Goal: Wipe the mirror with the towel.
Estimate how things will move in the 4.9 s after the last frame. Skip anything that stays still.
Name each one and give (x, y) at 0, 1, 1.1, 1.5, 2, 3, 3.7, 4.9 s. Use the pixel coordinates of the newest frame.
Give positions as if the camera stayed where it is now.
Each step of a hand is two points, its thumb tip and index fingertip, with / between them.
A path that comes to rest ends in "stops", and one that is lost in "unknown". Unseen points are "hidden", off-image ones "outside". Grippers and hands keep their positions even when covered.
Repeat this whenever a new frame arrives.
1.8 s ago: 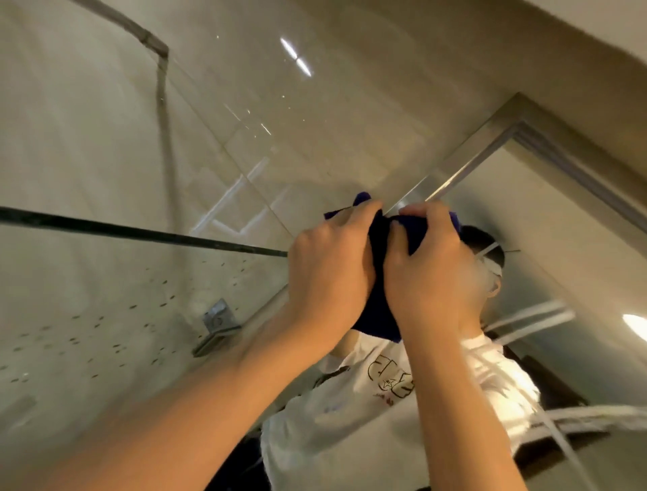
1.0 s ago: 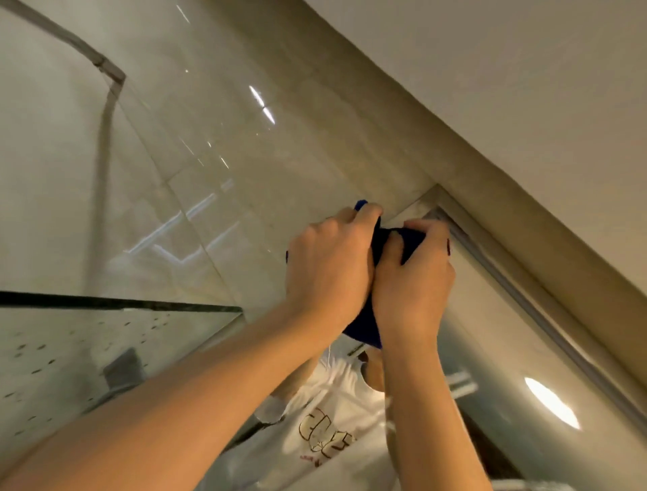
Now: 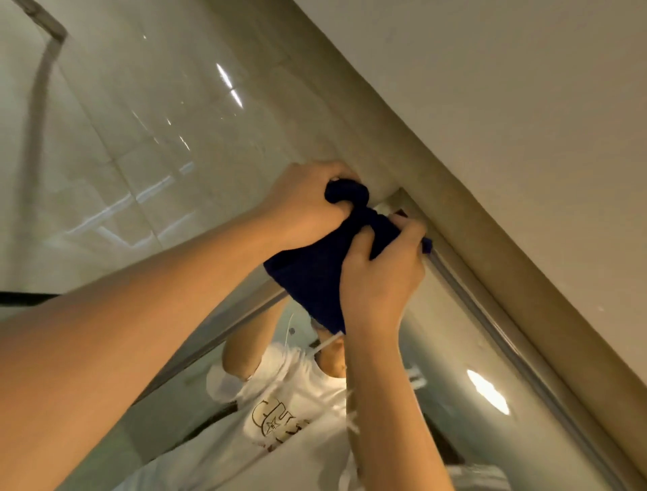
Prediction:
dark blue towel: (329, 253) (251, 331) (221, 350) (91, 433) (233, 429) (415, 309) (414, 321) (473, 391)
left hand: (345, 198)/(363, 176) (241, 307)/(241, 280) (209, 334)/(213, 302) (51, 436)/(72, 391) (176, 370)/(212, 324) (416, 242)/(407, 233) (391, 245)/(394, 249) (472, 354)/(465, 332)
right hand: (371, 225)/(388, 215) (269, 305)/(279, 289) (238, 327)/(247, 311) (128, 411)/(138, 377) (292, 399)/(303, 360) (456, 305)/(470, 294) (454, 328)/(465, 292) (510, 382)/(517, 384)

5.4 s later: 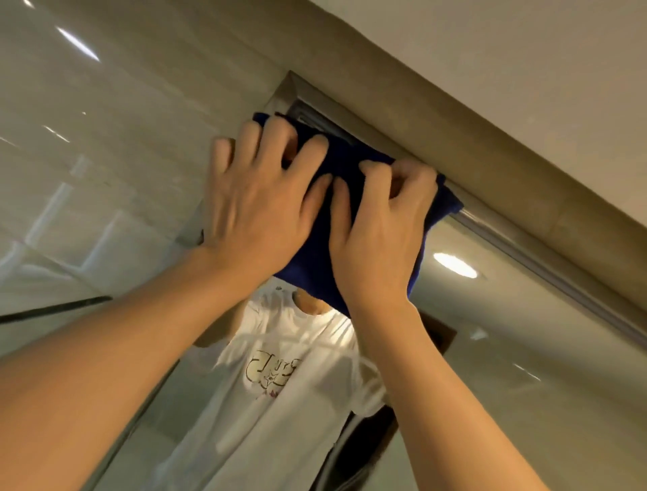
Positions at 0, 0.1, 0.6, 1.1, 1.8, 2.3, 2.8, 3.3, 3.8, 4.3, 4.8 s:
dark blue towel: (329, 208) (333, 207) (508, 317) outside outside outside outside outside (568, 386) (390, 242) (315, 221)
left hand: (314, 166)/(302, 139) (317, 166)/(308, 146) (507, 278)/(500, 262) outside outside outside outside outside (560, 366)/(572, 334) (381, 220)/(388, 182) (302, 197)/(310, 159)
right hand: (353, 178)/(366, 177) (361, 180)/(369, 184) (538, 289)/(544, 289) outside outside outside outside outside (637, 373)/(624, 374) (434, 221)/(443, 225) (352, 193)/(365, 200)

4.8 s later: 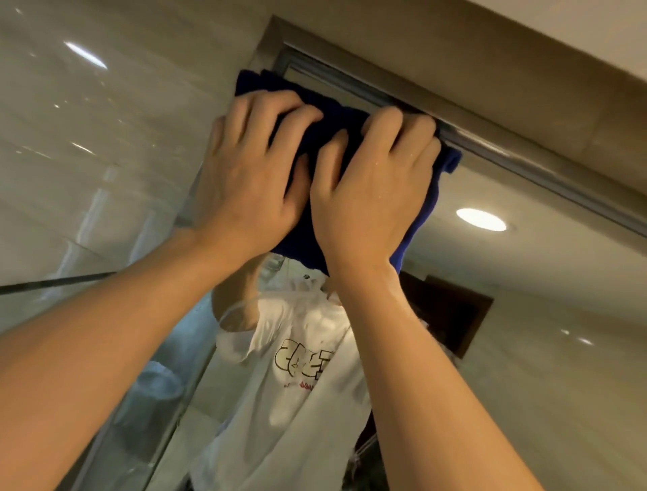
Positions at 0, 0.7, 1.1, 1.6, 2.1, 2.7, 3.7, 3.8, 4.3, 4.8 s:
dark blue towel: (318, 172) (331, 254) (415, 298) (516, 344) outside outside outside outside outside outside
left hand: (302, 149)/(305, 107) (316, 231)/(316, 185) (401, 271)/(407, 225) (504, 320)/(511, 274) outside outside outside outside outside outside
right hand: (352, 134)/(368, 142) (366, 209)/(378, 216) (458, 254)/(469, 260) (570, 308)/(576, 314) outside outside outside outside outside outside

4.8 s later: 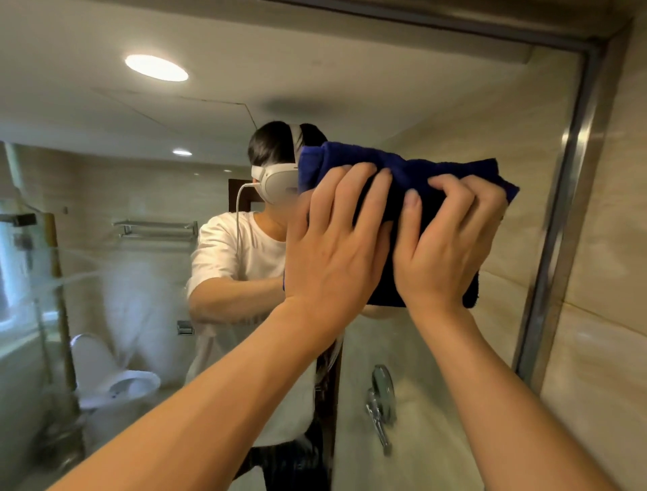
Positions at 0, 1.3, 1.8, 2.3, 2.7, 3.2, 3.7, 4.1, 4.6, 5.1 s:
dark blue towel: (396, 225) outside outside outside outside outside outside (97, 286) (301, 296) (455, 298)
left hand: (375, 206)/(369, 170) outside outside outside outside outside outside (87, 283)/(60, 238) (283, 286)/(269, 251) (430, 292)/(427, 254)
right hand: (422, 185)/(442, 181) outside/(27, 193) outside outside outside outside outside (121, 265)/(136, 240) (314, 275)/(336, 256) (486, 275)/(491, 260)

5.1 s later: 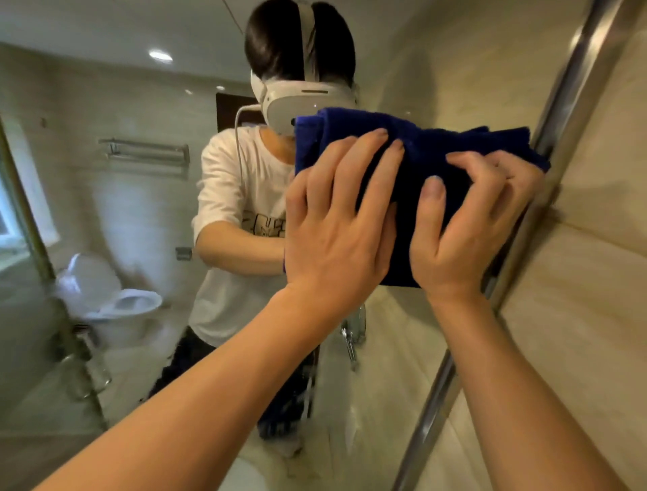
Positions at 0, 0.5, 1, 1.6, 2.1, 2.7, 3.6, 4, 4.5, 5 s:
dark blue towel: (407, 197) (434, 226) (380, 255) (284, 252) (132, 240) outside outside outside outside outside
left hand: (379, 191)/(378, 139) (409, 226)/(407, 179) (357, 259)/(351, 215) (259, 252)/(253, 209) (108, 238)/(93, 193) outside outside outside outside outside
right hand: (447, 168)/(459, 152) (471, 199)/(487, 187) (408, 233)/(423, 220) (315, 229)/(332, 217) (161, 218)/(179, 203) outside outside outside outside outside

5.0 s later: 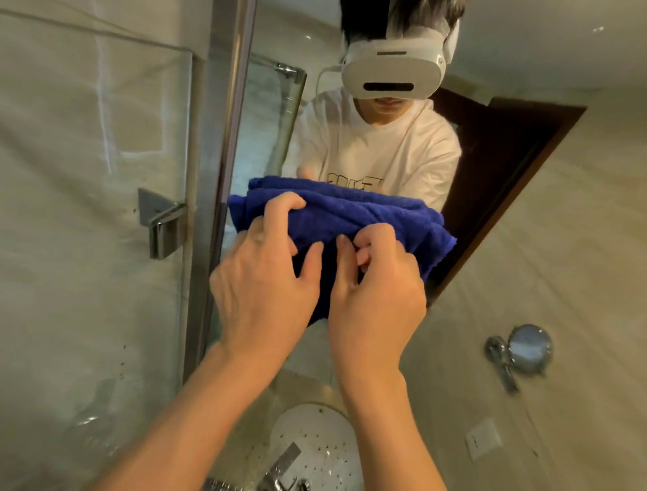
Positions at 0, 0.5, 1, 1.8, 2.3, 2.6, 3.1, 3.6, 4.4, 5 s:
dark blue towel: (332, 240) (286, 274) (340, 276) (450, 261) (467, 297) (590, 294) outside outside outside outside
left hand: (321, 240)/(301, 197) (273, 274)/(253, 244) (330, 281)/(306, 243) (433, 278)/(419, 233) (451, 311)/(440, 272) (572, 297)/(560, 253) (642, 384)/outside outside outside outside
right hand: (346, 235)/(354, 252) (296, 269)/(310, 287) (352, 267)/(362, 284) (462, 267)/(477, 283) (478, 306)/(486, 317) (596, 295)/(620, 312) outside outside outside outside

